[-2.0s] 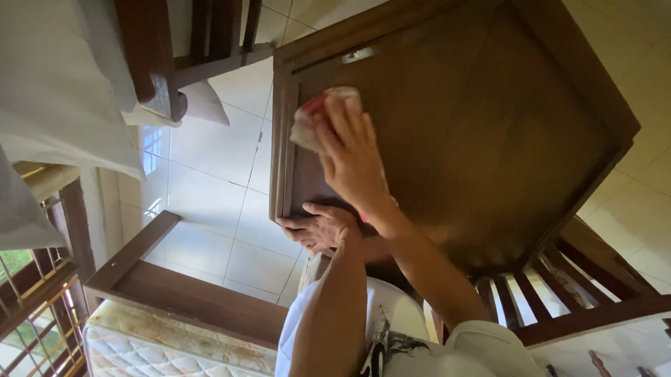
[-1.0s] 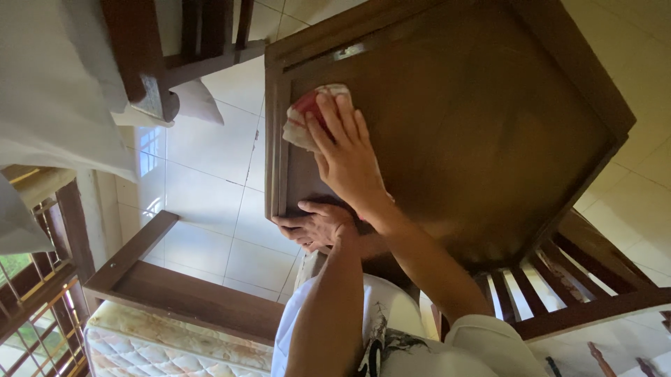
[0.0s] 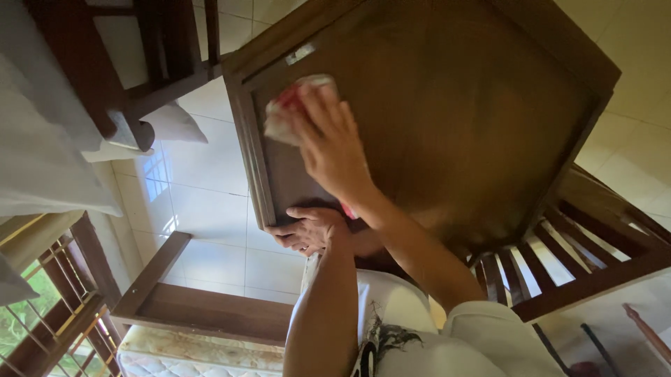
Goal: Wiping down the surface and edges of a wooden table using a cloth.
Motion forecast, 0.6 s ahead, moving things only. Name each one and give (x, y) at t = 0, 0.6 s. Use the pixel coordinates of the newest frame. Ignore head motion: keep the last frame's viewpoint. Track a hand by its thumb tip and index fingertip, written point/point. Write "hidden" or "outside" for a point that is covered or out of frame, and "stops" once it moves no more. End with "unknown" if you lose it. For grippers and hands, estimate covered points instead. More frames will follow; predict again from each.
red and white checked cloth: (300, 109) (398, 43)
right hand: (302, 137)/(291, 105) (382, 74)/(394, 25)

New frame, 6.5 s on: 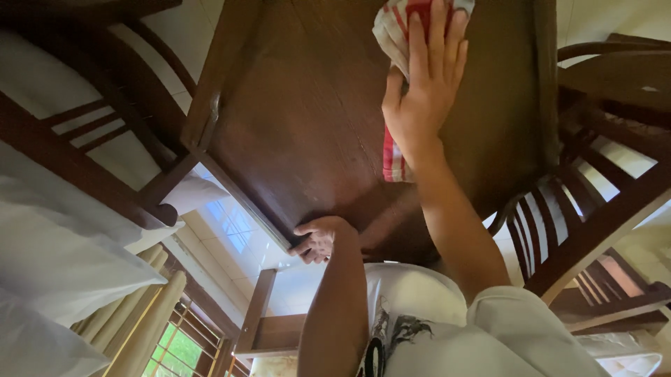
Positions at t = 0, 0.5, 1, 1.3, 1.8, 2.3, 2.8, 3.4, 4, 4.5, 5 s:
red and white checked cloth: (415, 40) (400, 115) (327, 41) (349, 86) (344, 99) (313, 48) (334, 100) (299, 63) (310, 105) (293, 100) (295, 121)
right hand: (386, 77)/(392, 25) (381, 140)/(384, 103) (334, 80)/(324, 27) (352, 120)/(346, 77) (340, 126)/(334, 87) (320, 80)/(310, 31) (336, 127)/(325, 90) (302, 96)/(293, 52) (312, 134)/(299, 97) (302, 130)/(282, 93) (304, 146)/(285, 117)

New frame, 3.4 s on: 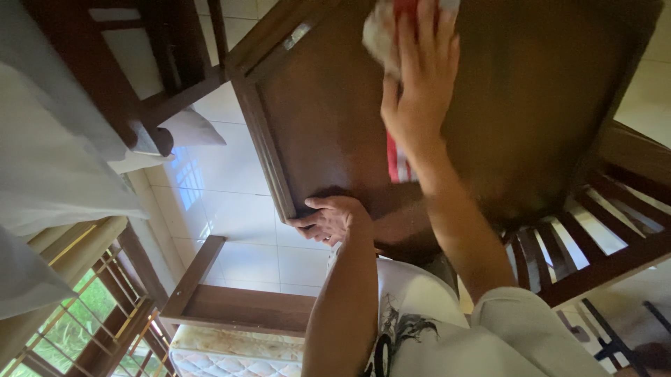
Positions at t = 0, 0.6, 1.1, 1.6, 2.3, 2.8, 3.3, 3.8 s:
red and white checked cloth: (403, 36) (390, 83) (373, 72) (366, 94) (336, 117) (306, 86) (297, 143) (280, 106)
right hand: (389, 71)/(401, 22) (376, 113)/(385, 71) (365, 106)/(369, 60) (361, 123)/(359, 85) (340, 144)/(332, 111) (315, 113)/(299, 82) (310, 161)/(286, 140) (300, 136)/(273, 105)

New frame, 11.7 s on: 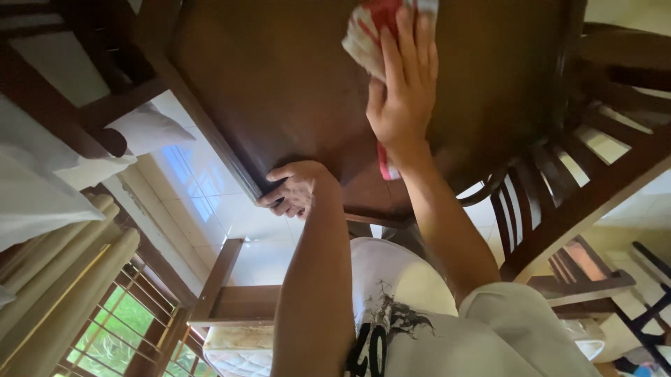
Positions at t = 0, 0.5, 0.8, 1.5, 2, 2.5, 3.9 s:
red and white checked cloth: (384, 38) (357, 45) (363, 92) (305, 28) (330, 74) (301, 80) (285, 112)
left hand: (268, 179)/(259, 208) (269, 179)/(258, 207) (272, 180)/(261, 208) (270, 178)/(259, 206) (270, 173)/(258, 203) (268, 168)/(258, 198) (265, 190)/(291, 174)
right hand: (373, 70)/(377, 21) (361, 84)/(356, 44) (357, 96)/(351, 59) (322, 53)/(306, 5) (336, 110)/(323, 74) (310, 87)/(294, 58) (305, 134)/(282, 110)

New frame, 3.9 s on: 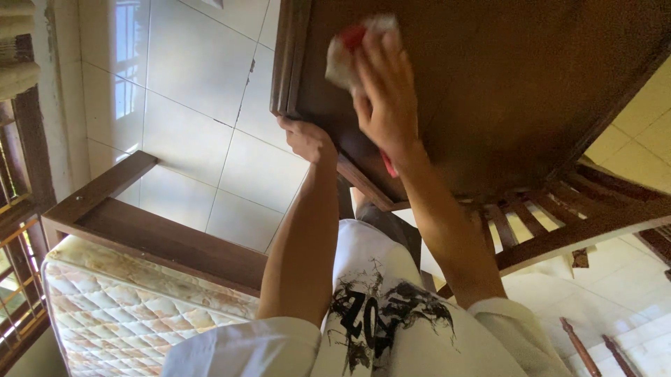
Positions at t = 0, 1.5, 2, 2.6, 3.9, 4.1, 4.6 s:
red and white checked cloth: (356, 54) (328, 93) (329, 84) (330, 45) (357, 125) (370, 143) (407, 156)
left hand: (274, 119)/(298, 120) (297, 117)/(301, 115) (283, 120)/(304, 113) (268, 118)/(290, 114) (270, 108)/(284, 115) (278, 96)/(283, 115) (286, 94)/(285, 117)
right hand: (357, 88)/(358, 50) (339, 118)/(312, 110) (331, 109)/(307, 105) (331, 64)/(305, 57) (365, 152)/(337, 153) (382, 166)/(356, 170) (407, 176)/(380, 183)

